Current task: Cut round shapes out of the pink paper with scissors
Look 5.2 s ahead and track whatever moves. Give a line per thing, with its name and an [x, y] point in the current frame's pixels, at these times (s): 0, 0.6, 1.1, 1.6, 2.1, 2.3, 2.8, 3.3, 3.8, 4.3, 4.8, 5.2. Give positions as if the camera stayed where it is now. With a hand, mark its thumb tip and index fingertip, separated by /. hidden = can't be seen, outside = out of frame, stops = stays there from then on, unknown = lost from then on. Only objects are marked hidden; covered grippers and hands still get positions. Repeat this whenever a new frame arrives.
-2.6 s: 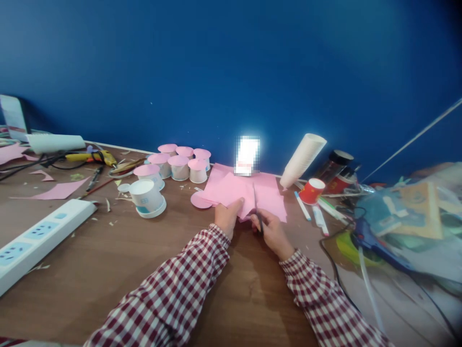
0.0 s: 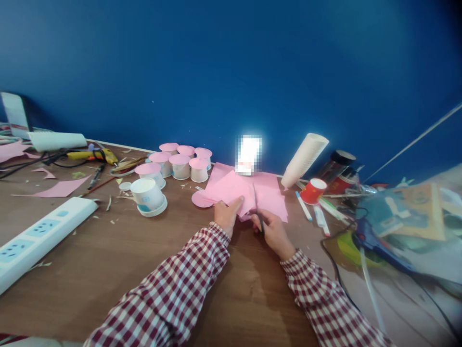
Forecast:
small piece of pink paper: [235, 191] [234, 190] [234, 190] [234, 190] [233, 189] [231, 188] [230, 184] [234, 184] [228, 181] [229, 182] [230, 183] [240, 190]
left hand: [244, 196]/[241, 201] [244, 196]/[240, 197] [244, 196]/[240, 197] [244, 195]/[240, 197] [243, 195]/[239, 196] [245, 195]/[241, 195] [243, 193]/[240, 193] [242, 193]/[239, 192] [236, 190]/[234, 190] [237, 191]/[235, 190] [238, 192]/[236, 193] [247, 202]/[254, 201]
right hand: [252, 215]/[248, 213] [252, 216]/[248, 215] [252, 216]/[248, 213] [252, 215]/[248, 214] [255, 212]/[252, 209] [256, 211]/[254, 208] [255, 212]/[262, 219] [257, 211]/[264, 214] [255, 212]/[266, 218] [258, 210]/[268, 213] [256, 211]/[261, 214] [246, 221]/[252, 222]

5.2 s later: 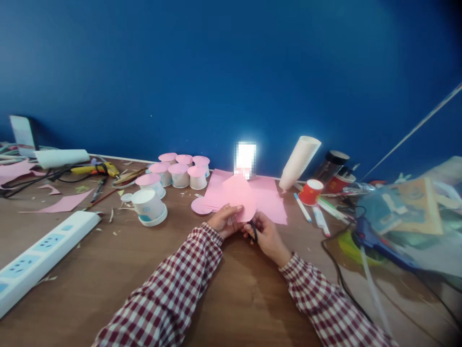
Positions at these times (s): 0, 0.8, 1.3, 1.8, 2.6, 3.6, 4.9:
scissors with dark handles: [252, 224] [247, 225] [253, 213] [257, 210] [257, 210] [256, 210] [256, 214]
small piece of pink paper: [238, 196] [235, 193] [230, 190] [234, 191] [238, 194] stops
left hand: [244, 207]/[251, 206] [241, 204]/[241, 205] [237, 198]/[236, 198] [241, 202]/[240, 200] [245, 204]/[246, 200] [243, 202]/[245, 199] [247, 205]/[247, 200]
right hand: [244, 226]/[251, 226] [242, 232]/[245, 228] [246, 223]/[251, 210] [250, 218]/[253, 207] stops

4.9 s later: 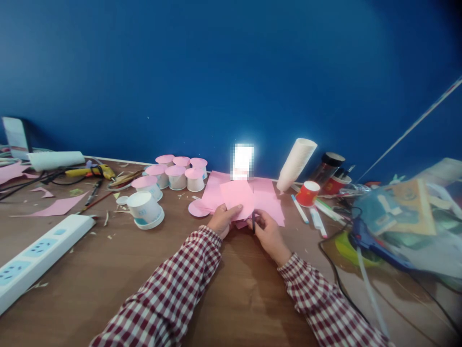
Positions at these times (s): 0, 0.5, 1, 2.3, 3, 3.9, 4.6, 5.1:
left hand: [245, 206]/[245, 201] [245, 206]/[245, 201] [245, 206]/[245, 202] [246, 206]/[245, 205] [239, 200]/[235, 201] stops

